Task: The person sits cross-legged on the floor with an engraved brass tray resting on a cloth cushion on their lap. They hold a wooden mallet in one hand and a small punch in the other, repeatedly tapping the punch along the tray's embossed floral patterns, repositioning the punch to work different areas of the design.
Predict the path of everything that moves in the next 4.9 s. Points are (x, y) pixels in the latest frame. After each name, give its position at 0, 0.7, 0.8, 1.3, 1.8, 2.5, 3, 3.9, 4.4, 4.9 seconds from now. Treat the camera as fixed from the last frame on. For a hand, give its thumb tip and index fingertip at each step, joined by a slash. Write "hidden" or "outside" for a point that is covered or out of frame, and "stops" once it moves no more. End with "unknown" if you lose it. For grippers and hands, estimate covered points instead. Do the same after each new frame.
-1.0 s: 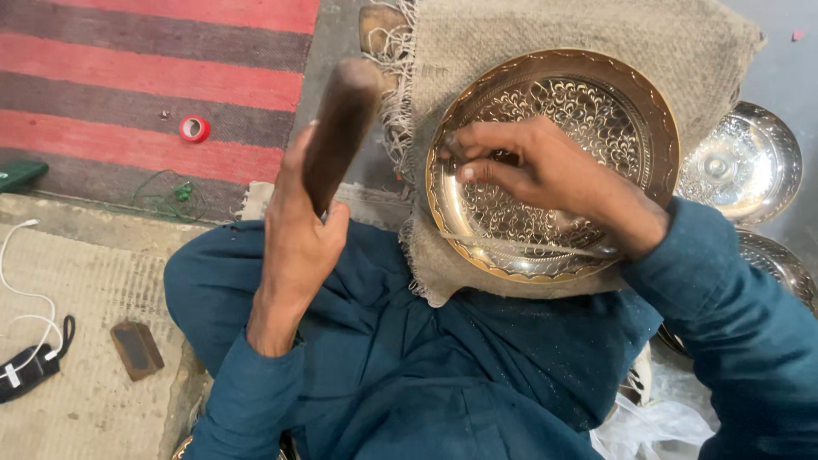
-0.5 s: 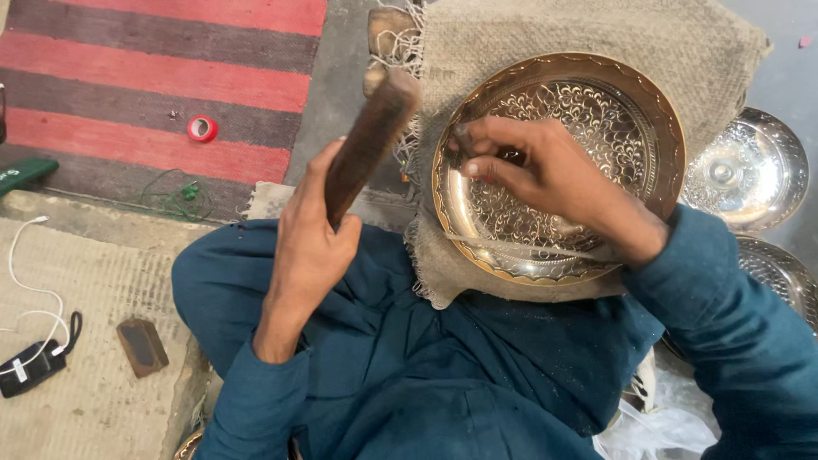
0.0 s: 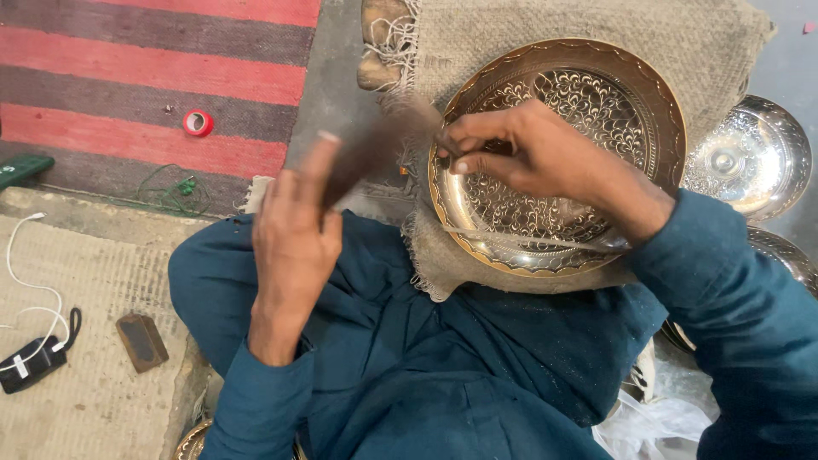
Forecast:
wooden mallet stick: (358, 164) (342, 240) (344, 270) (407, 401) stops
small metal punch: (445, 143) (569, 164) (589, 167) (701, 186) (693, 219) (684, 256) (685, 199) (693, 217) (676, 217) (752, 154)
engraved brass tray: (556, 157) (556, 157) (556, 157) (556, 157) (556, 157) (550, 175) (542, 176) (543, 177) (542, 179) (550, 177)
thin beige cord: (534, 239) (534, 239) (534, 239) (534, 239) (534, 242) (547, 256) (537, 236) (544, 214) (547, 211) (537, 222)
left hand: (325, 203)/(325, 133) (339, 297)/(328, 247) (338, 324)/(329, 276) (331, 367)/(335, 336) (442, 207)/(420, 199) (434, 150)/(432, 127) (415, 193)/(396, 210) (427, 166)/(424, 182) (465, 197)/(478, 147) (530, 250)/(550, 198)
right hand: (461, 170)/(449, 158) (485, 190)/(499, 138) (522, 86)/(530, 81) (661, 190)/(669, 196) (609, 261)/(611, 238) (658, 238)/(669, 263) (663, 157)/(676, 175) (654, 192)/(651, 198) (641, 189)/(650, 201) (733, 168)/(738, 169)

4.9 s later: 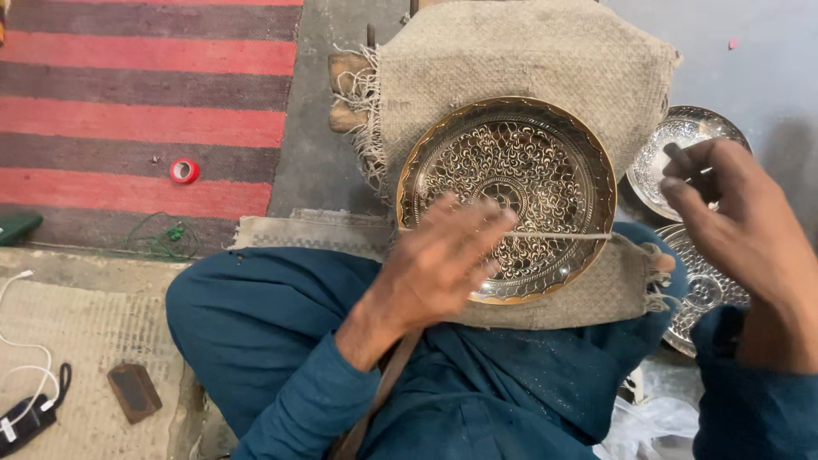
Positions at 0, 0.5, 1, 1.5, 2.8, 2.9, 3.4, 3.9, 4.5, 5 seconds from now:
wooden mallet stick: (382, 388) (382, 388) (382, 388) (381, 382) (337, 226) (329, 216) (353, 217) (311, 211) (325, 202) (333, 199)
small metal punch: (684, 164) (619, 127) (476, 149) (426, 174) (416, 180) (418, 181) (420, 186) (412, 190) (422, 171) (422, 181)
left hand: (498, 267)/(510, 218) (458, 243)/(448, 185) (439, 266)/(433, 241) (381, 425)/(360, 382) (352, 282)/(330, 226) (347, 276)/(317, 213) (340, 273)/(328, 213) (332, 267)/(295, 206) (341, 265)/(315, 198) (318, 245)/(317, 182)
right hand: (670, 178)/(675, 178) (609, 153)/(610, 119) (475, 179)/(474, 164) (435, 198)/(421, 185) (434, 203)/(413, 185) (432, 204)/(411, 185) (433, 208)/(418, 195) (430, 204)/(407, 190) (437, 193)/(424, 174) (438, 191)/(427, 176)

